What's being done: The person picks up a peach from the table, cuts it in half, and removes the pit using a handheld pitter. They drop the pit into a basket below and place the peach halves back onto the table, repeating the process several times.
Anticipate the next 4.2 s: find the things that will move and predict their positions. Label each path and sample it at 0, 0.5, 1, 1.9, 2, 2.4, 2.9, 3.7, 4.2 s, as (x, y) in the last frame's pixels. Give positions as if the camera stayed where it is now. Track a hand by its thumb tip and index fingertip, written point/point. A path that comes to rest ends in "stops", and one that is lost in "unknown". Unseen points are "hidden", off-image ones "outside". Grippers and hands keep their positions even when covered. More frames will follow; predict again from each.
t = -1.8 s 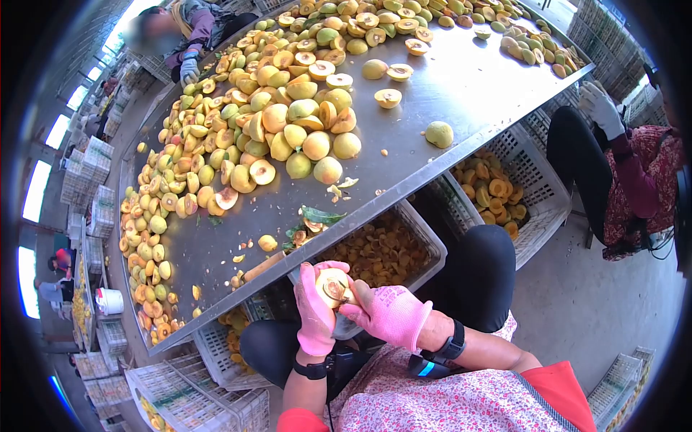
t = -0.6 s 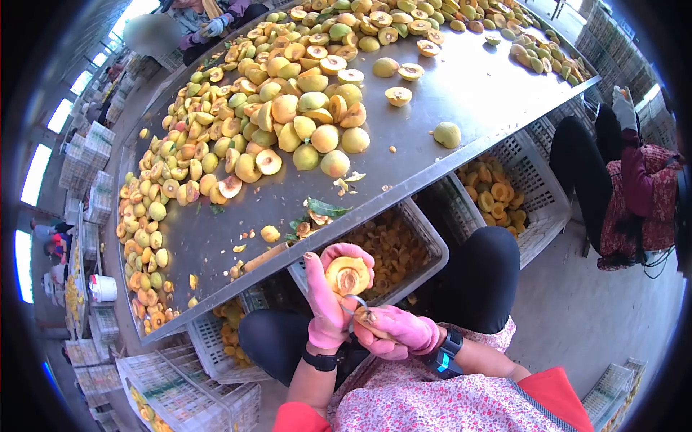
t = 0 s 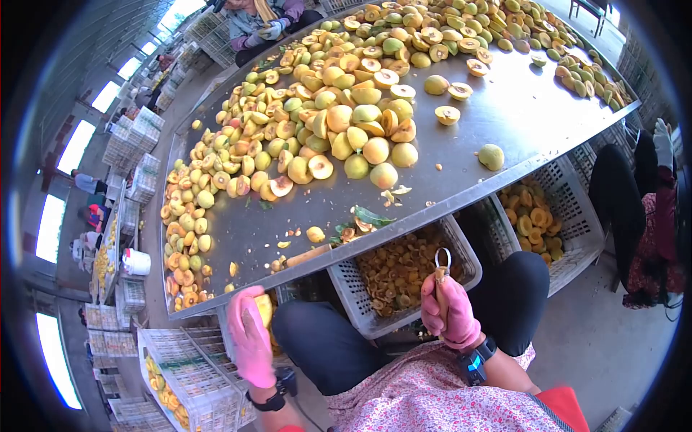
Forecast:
wooden-handled loop pitter: (441, 281) (430, 279) (397, 290) (395, 318) (409, 325) (415, 292) (410, 302) (391, 293) (380, 296)
yellow peach half: (320, 167) (330, 166) (384, 274) (392, 299) (406, 300) (346, 289) hidden hidden hidden
yellow peach half: (299, 171) (299, 171) (299, 171) (299, 171) (299, 171) (299, 171) (299, 171) (371, 279) (361, 287)
left hand: (253, 300)/(254, 291) (339, 177)/(321, 156) (351, 247)/(386, 255) (359, 280)/(396, 289) (377, 277)/(410, 289) (307, 270)/(336, 269) (310, 192)/(294, 181) (341, 253)/(382, 248) (331, 267)/(368, 261)
right hand: (444, 277)/(428, 291) (433, 283)/(412, 291) (393, 302)/(406, 299) (402, 314)/(401, 341) (416, 312)/(414, 344) (417, 303)/(423, 305) (407, 310)/(416, 300) (380, 310)/(395, 289) (369, 311)/(386, 288)

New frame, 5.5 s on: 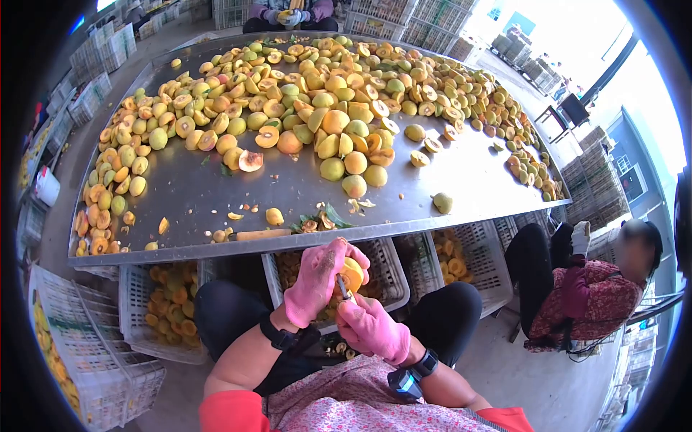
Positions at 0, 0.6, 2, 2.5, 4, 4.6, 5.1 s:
wooden-handled loop pitter: (346, 295) (347, 289) (340, 282) (339, 280) (322, 309) (344, 331) (333, 338)
yellow peach half: (349, 275) (347, 271) (334, 263) (339, 259) (326, 293) (357, 315) (335, 315)
left hand: (340, 240)/(360, 264) (342, 228)/(358, 263) (313, 223)/(343, 245) (323, 226)/(350, 236) (305, 254)/(333, 279) (349, 287)/(353, 300) (314, 283)/(340, 291)
right hand: (340, 304)/(341, 317) (341, 293)/(345, 314) (336, 288)/(331, 306) (334, 286)/(332, 296) (328, 315)/(330, 345) (349, 335)/(345, 363) (334, 351)/(328, 362)

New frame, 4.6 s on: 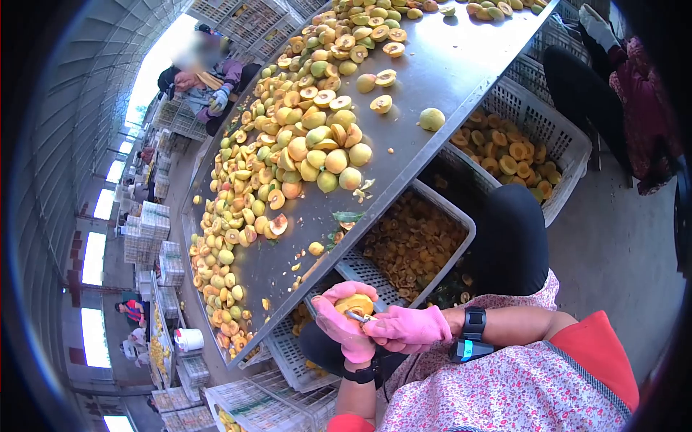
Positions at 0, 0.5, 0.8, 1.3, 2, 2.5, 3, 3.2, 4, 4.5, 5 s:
wooden-handled loop pitter: (364, 320) (370, 325) (364, 329) (360, 335) (347, 301) (371, 261) (351, 263) (347, 263) (405, 258) (405, 260) (409, 253)
yellow peach half: (355, 308) (356, 309) (351, 317) (344, 325) (322, 288) (328, 266) (344, 260) (336, 255) (263, 318) hidden hidden
left hand: (316, 299)/(354, 295) (321, 298)/(350, 290) (320, 307)/(354, 304) (308, 305)/(342, 309) (291, 276)/(317, 267) (301, 259)/(321, 245) (322, 252)/(341, 240) (316, 253)/(335, 241) (242, 312)/(257, 302) (260, 234)/(255, 229) (273, 172)/(279, 166)
right hand: (364, 323)/(385, 342) (363, 339)/(384, 343) (364, 335)/(385, 349) (361, 346)/(374, 352) (341, 316)/(355, 312) (357, 283)/(360, 270) (347, 282)/(343, 262) (344, 278)/(342, 261) (400, 274)/(399, 262) (399, 274)/(406, 265) (403, 265)/(408, 254)

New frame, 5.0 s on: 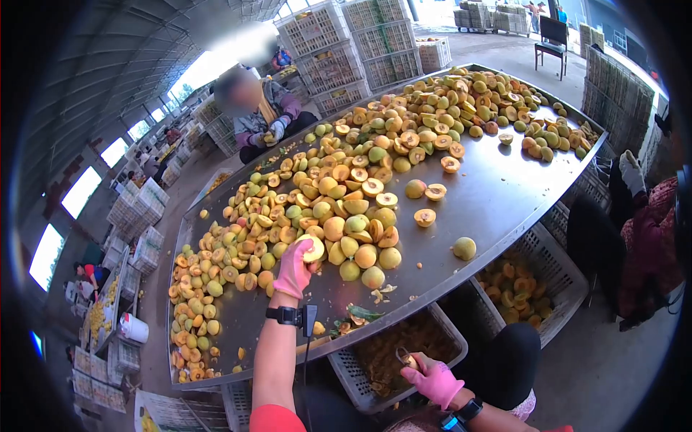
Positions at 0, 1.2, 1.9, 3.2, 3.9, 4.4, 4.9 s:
wooden-handled loop pitter: (410, 362) (390, 395) (394, 393) (411, 376) (417, 373) (376, 393) (388, 396)
yellow peach half: (310, 248) (382, 385) (390, 383) hidden hidden hidden hidden
yellow peach half: (290, 263) (290, 263) (290, 263) (290, 263) (295, 266) (354, 379) (375, 390)
left hand: (308, 244)/(314, 239) (362, 372)/(384, 369) (363, 365)/(397, 373) (252, 362)/(239, 355) (301, 270)/(284, 265) (329, 371)/(358, 359) (360, 396)/(372, 371)
right hand: (402, 371)/(407, 361) (385, 406)/(398, 397) (391, 398)/(390, 405) (411, 375)/(422, 365) (413, 380)/(421, 375) (375, 408)/(381, 391) (383, 410)/(398, 401)

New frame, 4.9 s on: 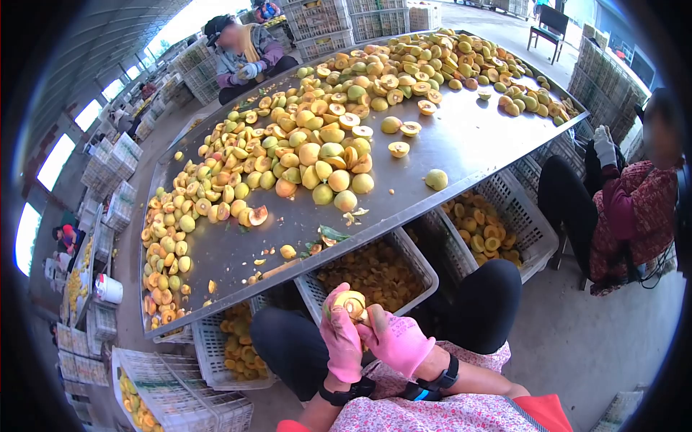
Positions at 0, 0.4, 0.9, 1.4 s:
left hand: (333, 308)/(345, 288) (337, 317)/(347, 294) (322, 299)/(351, 291) (325, 300)/(342, 295)

